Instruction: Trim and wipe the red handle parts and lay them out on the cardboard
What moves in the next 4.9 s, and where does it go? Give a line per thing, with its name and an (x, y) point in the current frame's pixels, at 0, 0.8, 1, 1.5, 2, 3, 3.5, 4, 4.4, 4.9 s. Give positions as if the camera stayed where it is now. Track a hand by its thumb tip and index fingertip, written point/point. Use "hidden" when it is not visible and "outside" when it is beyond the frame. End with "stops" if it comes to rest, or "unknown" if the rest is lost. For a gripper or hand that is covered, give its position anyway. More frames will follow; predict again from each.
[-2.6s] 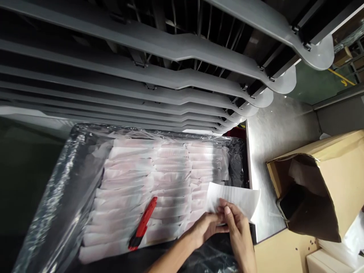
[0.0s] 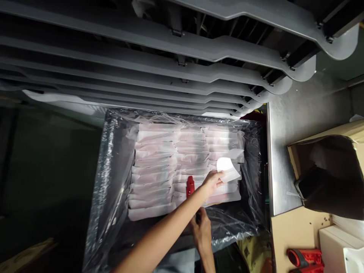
white foam sleeve: (227, 170) (239, 169) (234, 166) (234, 166) (231, 170) (246, 197) (246, 201) (240, 209) (232, 189) (244, 185)
red and black handle part: (191, 193) (264, 219) (263, 221) (263, 221) (264, 220) (260, 220) (251, 217) hidden hidden hidden
left hand: (225, 169)/(227, 170) (236, 179)/(238, 183) (241, 177)/(239, 182) (241, 180)/(240, 182) (237, 181)/(238, 183) (248, 204)/(249, 210) (244, 203)/(251, 213) (241, 206)/(240, 207) (237, 199)/(238, 201) (235, 181)/(237, 178)
right hand: (190, 211)/(193, 213) (258, 239)/(266, 235) (257, 242)/(265, 238) (257, 240)/(265, 234) (256, 238)/(262, 232) (266, 229)/(268, 220) (258, 216)/(255, 217) (253, 228)/(248, 218) (234, 208)/(238, 196) (242, 197)/(245, 191)

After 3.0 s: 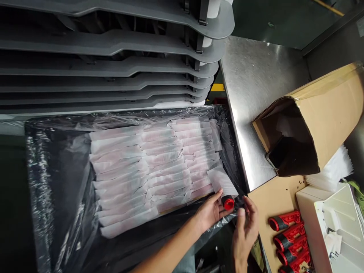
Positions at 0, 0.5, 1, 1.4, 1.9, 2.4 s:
white foam sleeve: (222, 184) (222, 187) (217, 196) (211, 180) (226, 172) (218, 162)
left hand: (224, 190)/(226, 195) (220, 190)/(227, 197) (217, 193)/(218, 195) (216, 188)/(219, 189) (218, 171)/(219, 168) (212, 171)/(217, 167)
right hand: (240, 209)/(244, 199) (234, 199)/(233, 200) (229, 211)/(226, 203) (216, 197)/(219, 184) (225, 184)/(228, 178) (216, 169)/(220, 167)

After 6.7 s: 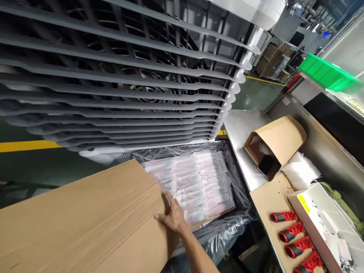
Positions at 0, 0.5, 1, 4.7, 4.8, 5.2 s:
flat cardboard sheet: (85, 224) (171, 189) (182, 188) (199, 191) stops
red and black handle part: (283, 217) (283, 217) (283, 217) outside outside outside
right hand: (154, 220)/(168, 192) (228, 189)/(231, 181) (201, 183)/(207, 168) outside outside outside

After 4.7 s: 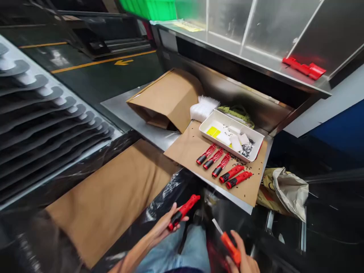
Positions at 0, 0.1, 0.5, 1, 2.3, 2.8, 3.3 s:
orange-handled trimming tool: (229, 244) outside (201, 241) (203, 240) (204, 250) (213, 247) (209, 244)
red and black handle part: (184, 212) (186, 215) (183, 221) (172, 223) (143, 187) stops
red and black handle part: (206, 155) (206, 155) (206, 155) (206, 155) (206, 155) (200, 152) (185, 214)
left hand: (179, 203)/(186, 209) (180, 208)/(188, 211) (176, 210)/(185, 215) (165, 218)/(173, 224) (159, 173)/(158, 167) (198, 156)/(197, 153) (182, 208)/(189, 208)
right hand: (224, 268)/(223, 241) outside/(214, 257) (202, 264)/(203, 247) (202, 264)/(206, 245) (202, 255)/(207, 244) (211, 257)/(217, 243) (205, 269)/(211, 249)

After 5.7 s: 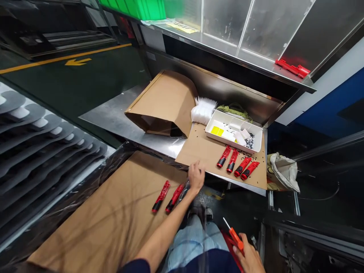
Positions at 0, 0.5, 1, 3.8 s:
orange-handled trimming tool: hidden (251, 242) (235, 248) (259, 245)
red and black handle part: (224, 157) (214, 158) (217, 214) (162, 189)
red and black handle part: (233, 160) (233, 160) (233, 160) (214, 173)
left hand: (203, 167)/(200, 161) (213, 161)/(215, 164) (210, 201)/(216, 212) (217, 171)/(218, 170)

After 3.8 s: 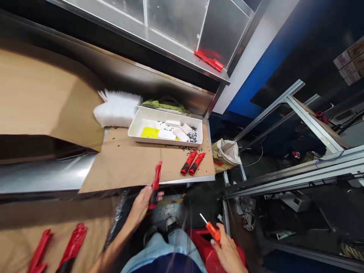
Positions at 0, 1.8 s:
orange-handled trimming tool: (212, 231) (191, 224)
red and black handle part: (155, 186) (155, 226)
left hand: (154, 184)/(158, 181) (149, 225)/(157, 220)
right hand: (216, 243)/(215, 226) (198, 233)/(197, 226)

